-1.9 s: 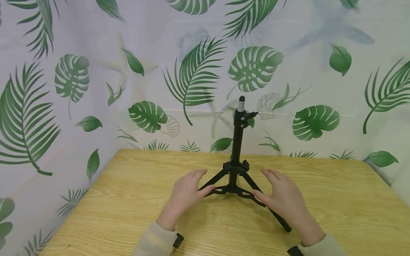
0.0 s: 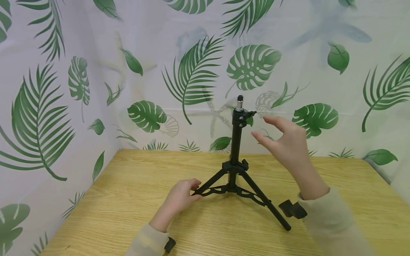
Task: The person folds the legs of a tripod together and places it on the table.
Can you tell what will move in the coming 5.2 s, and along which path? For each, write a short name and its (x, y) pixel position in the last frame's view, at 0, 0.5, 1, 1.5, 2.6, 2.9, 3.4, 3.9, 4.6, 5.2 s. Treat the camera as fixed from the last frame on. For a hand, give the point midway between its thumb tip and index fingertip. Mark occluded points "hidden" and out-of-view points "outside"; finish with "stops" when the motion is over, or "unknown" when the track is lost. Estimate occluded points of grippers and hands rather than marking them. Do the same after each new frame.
left hand: (208, 185) (207, 187) (206, 189) (206, 189) (218, 185) (223, 181) (231, 177) stops
right hand: (260, 126) (250, 112) (244, 107) (240, 112) (243, 124) (243, 123) (243, 123) (252, 125) (251, 179) (249, 180)

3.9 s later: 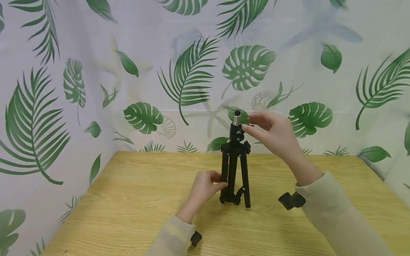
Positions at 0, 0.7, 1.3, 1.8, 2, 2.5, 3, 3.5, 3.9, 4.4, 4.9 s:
right hand: (248, 125) (249, 178) (246, 179) (243, 180) (242, 179) (242, 177) (248, 168) (243, 173) (245, 176) (243, 179) (241, 178)

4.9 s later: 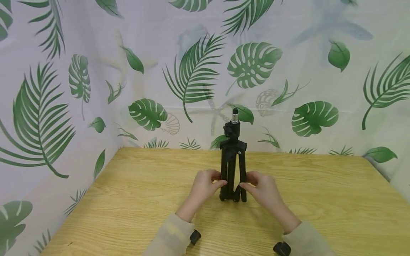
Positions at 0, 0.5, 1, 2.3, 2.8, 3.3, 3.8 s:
black tripod: (233, 159) (232, 158) (232, 158) (232, 159) (232, 159) (232, 173) (231, 185)
left hand: (230, 175) (231, 175) (230, 175) (233, 116) (235, 117) (198, 149) (192, 176)
right hand: (244, 176) (241, 174) (243, 185) (240, 190) (242, 189) (271, 181) (272, 181)

